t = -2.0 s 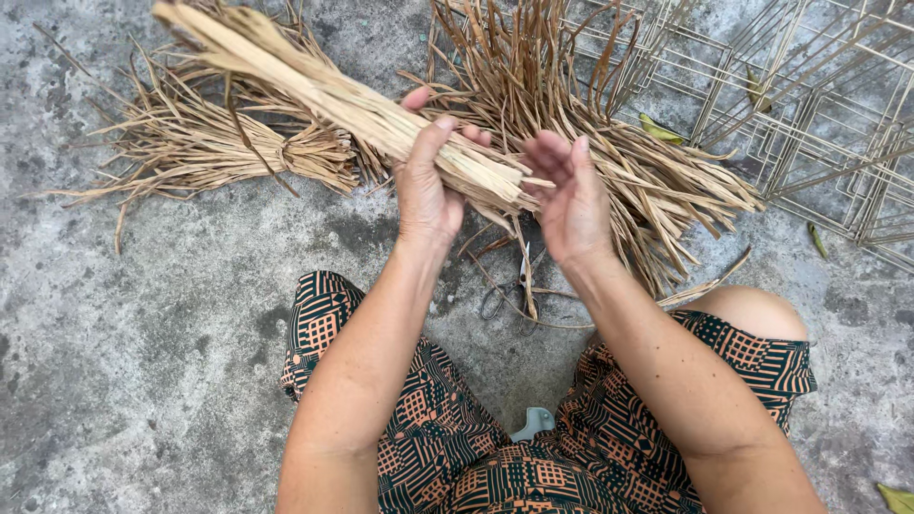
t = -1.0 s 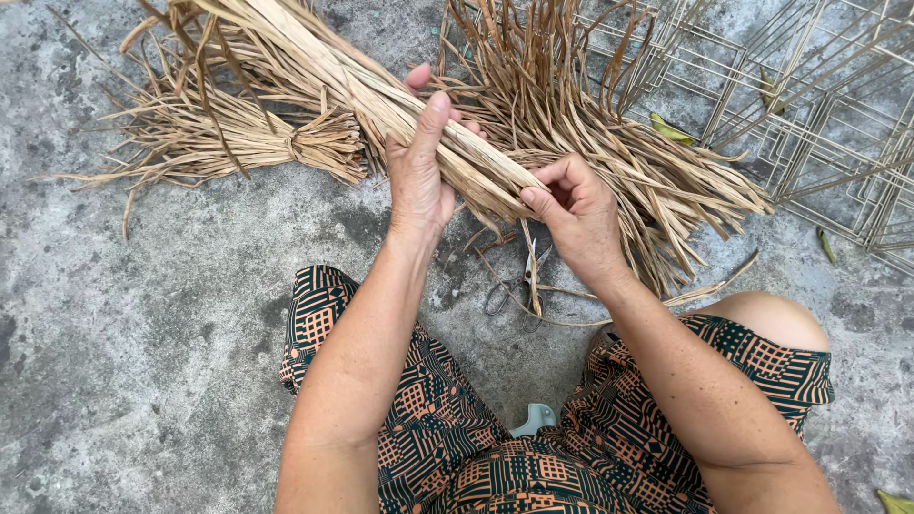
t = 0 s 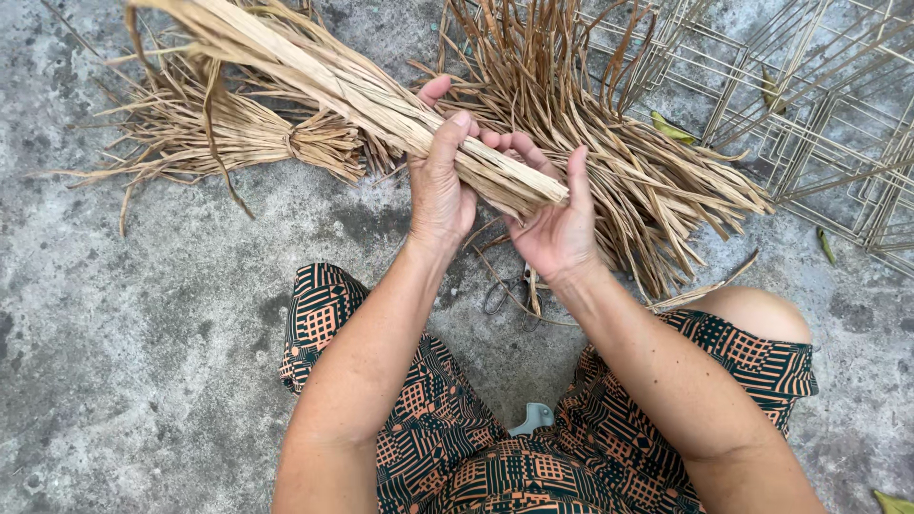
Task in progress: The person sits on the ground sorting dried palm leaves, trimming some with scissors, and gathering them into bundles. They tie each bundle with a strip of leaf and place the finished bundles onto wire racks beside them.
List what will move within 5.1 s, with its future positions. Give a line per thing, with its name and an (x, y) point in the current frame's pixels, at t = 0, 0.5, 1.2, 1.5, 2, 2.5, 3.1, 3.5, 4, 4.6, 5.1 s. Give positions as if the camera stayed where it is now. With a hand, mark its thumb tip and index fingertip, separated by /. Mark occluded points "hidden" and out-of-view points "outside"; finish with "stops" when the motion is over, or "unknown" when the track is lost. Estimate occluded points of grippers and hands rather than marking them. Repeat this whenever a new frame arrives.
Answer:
bunch of dried palm leaves: (364, 97) (405, 92) (302, 149) (280, 222) (252, 285) (264, 247) (327, 252) (354, 264) stops
bunch of dried palm leaves: hidden hidden hidden hidden hidden hidden hidden hidden (577, 193) (618, 128) (632, 127)
left hand: (462, 117)/(441, 77) (501, 141)/(498, 107) (323, 72)/(342, 102) (234, 87)/(250, 100) (100, 136)/(142, 150) (107, 161)/(48, 174) (149, 158)/(136, 153) (228, 148)/(208, 122) (333, 142)/(320, 114) (388, 143)/(380, 115) (604, 242)/(575, 151)
right hand: (590, 148)/(519, 140) (525, 194)/(505, 134) (474, 296)/(500, 307) (495, 335)/(516, 366) (492, 383)/(518, 389) (408, 321)/(430, 317) (436, 323)/(454, 297) (599, 202)/(604, 187) (595, 232)/(619, 215) (625, 167)/(629, 162) (624, 98)/(625, 99)

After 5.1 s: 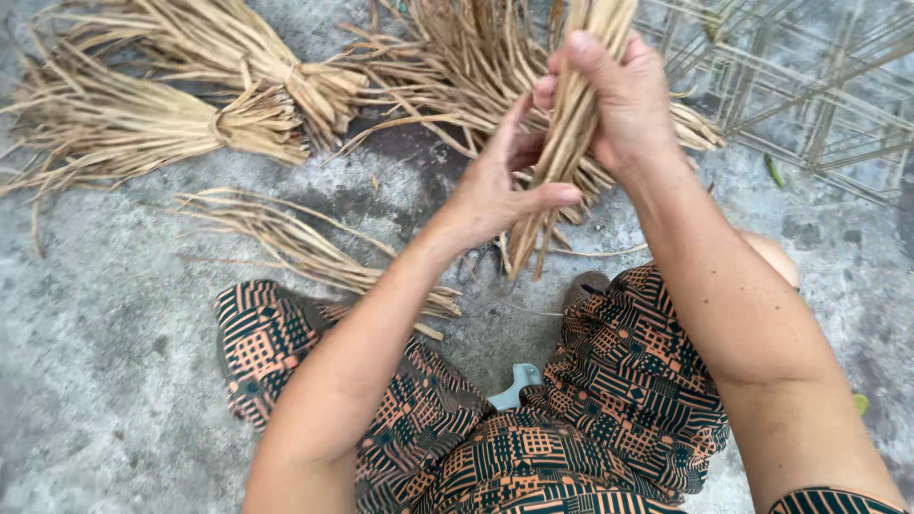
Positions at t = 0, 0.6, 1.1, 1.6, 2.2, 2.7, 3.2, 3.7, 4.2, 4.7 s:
bunch of dried palm leaves: (588, 64) (274, 33) (353, 16) (467, 35) (470, 41) (471, 52) (479, 37) (499, 32) (558, 70) (602, 147)
left hand: (572, 193)/(531, 100) (398, 54)/outside (478, 77)/(472, 29) (503, 134)/(523, 134) (504, 145)/(517, 133) (479, 130)/(524, 118) (488, 131)/(506, 130) (509, 158)/(520, 155) (526, 194)/(528, 239) (498, 308)/(478, 346)
right hand: (577, 32)/(577, 34) (571, 67)/(490, 78) (543, 70)/(477, 76) (495, 100)/(471, 44) (468, 120)/(447, 104) (500, 107)/(485, 106) (502, 83)/(487, 79) (522, 46)/(457, 63) (550, 23)/(538, 51) outside

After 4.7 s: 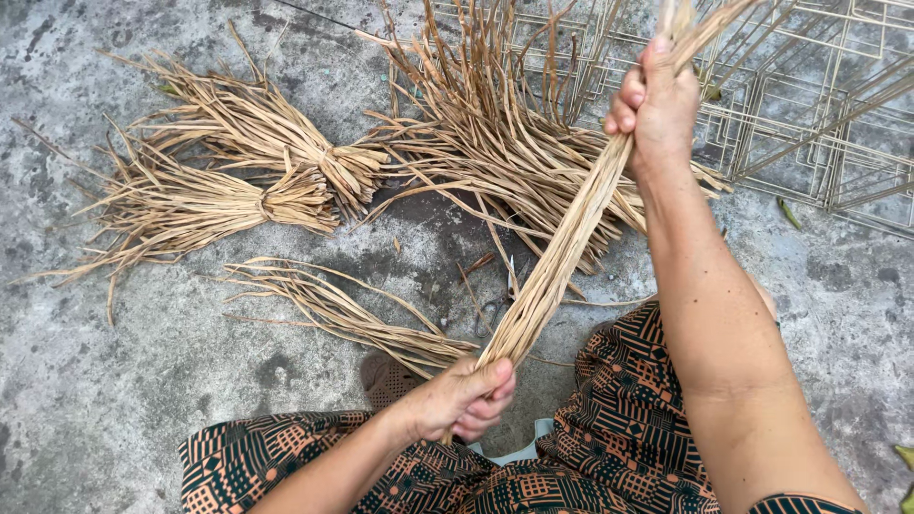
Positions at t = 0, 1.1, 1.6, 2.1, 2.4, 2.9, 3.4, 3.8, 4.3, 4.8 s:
bunch of dried palm leaves: (588, 207) (477, 171) (546, 242) (335, 228) (240, 249) (280, 230) (334, 316) (345, 318) (366, 314) (366, 314)
single dried leaf strip: (509, 347) (509, 347) (509, 347) (509, 347) (509, 347) (509, 347) (509, 347) (509, 347) (452, 288) (380, 252)
left hand: (502, 360)/(487, 397) (480, 296)/(489, 326) (525, 391)/(497, 417) (422, 269)/(444, 270) (374, 231)/(392, 223) (311, 219)/(323, 210) (432, 326)/(442, 331) (452, 334)/(453, 366) (463, 291)/(469, 307) (245, 172)/(265, 170)
right hand: (664, 38)/(644, 68) (481, 206)/(451, 192) (587, 94)/(576, 118) (606, 96)/(550, 80) (480, 203)/(433, 205) (495, 171)/(471, 181) (518, 172)/(499, 186) (492, 271)/(489, 268) (496, 357)/(488, 345) (485, 304)/(474, 307)

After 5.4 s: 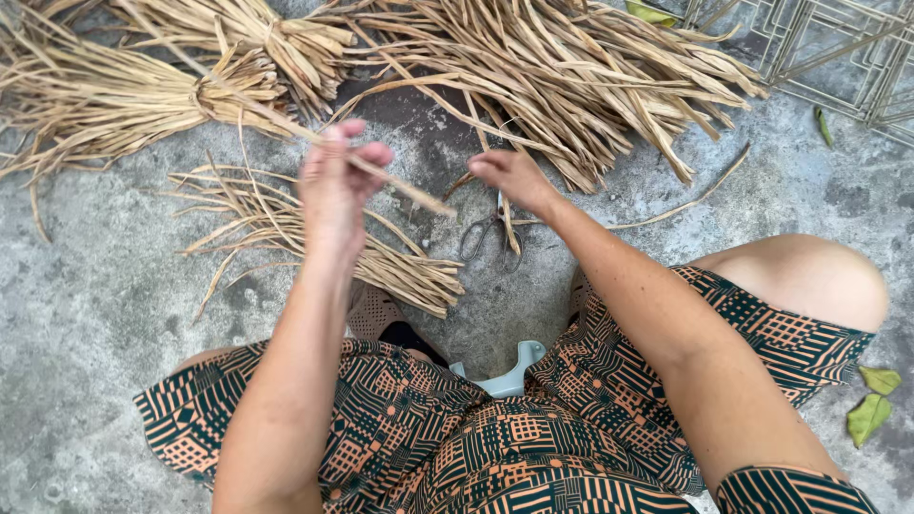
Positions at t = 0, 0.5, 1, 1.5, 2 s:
single dried leaf strip: (278, 119) (158, 61) (151, 33) (221, 72) (302, 98)
bunch of dried palm leaves: hidden (593, 68) (585, 67) (617, 44) outside
left hand: (338, 128)/(361, 127) (204, 131)/(243, 121) (212, 123)/(255, 118) (268, 92)/(298, 77) (367, 86)/(399, 86)
right hand: (467, 166)/(463, 163) (619, 103)/(657, 46) (621, 114)/(625, 97) (675, 101)/(686, 83) (716, 36)/(701, 25)

